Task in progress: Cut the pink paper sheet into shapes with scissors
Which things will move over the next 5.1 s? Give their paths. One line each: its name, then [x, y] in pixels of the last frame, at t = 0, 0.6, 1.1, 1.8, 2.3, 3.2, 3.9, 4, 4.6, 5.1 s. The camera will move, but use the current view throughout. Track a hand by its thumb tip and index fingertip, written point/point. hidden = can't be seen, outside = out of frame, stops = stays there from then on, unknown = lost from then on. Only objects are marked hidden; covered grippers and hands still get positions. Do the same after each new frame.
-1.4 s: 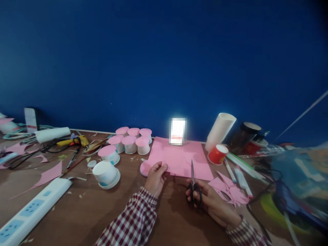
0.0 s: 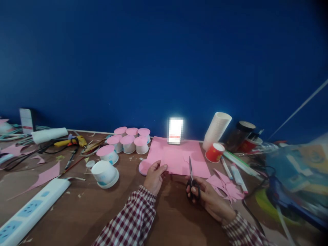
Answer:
black-handled scissors: [192, 179] [193, 180] [195, 173] [195, 163] [193, 167] [187, 170] [182, 173] stops
small pink paper piece: [175, 162] [174, 162] [174, 162] [175, 163] [177, 167] [171, 162] stops
left hand: [168, 164]/[165, 162] [169, 165]/[165, 163] [169, 165]/[166, 161] [170, 166]/[167, 161] [176, 170]/[168, 166] [172, 167]/[168, 166] stops
right hand: [192, 188]/[188, 181] [191, 188]/[188, 180] [191, 183]/[192, 169] [188, 169]/[192, 160] [186, 170]/[190, 163] [182, 177]/[182, 171] [180, 182]/[177, 177] stops

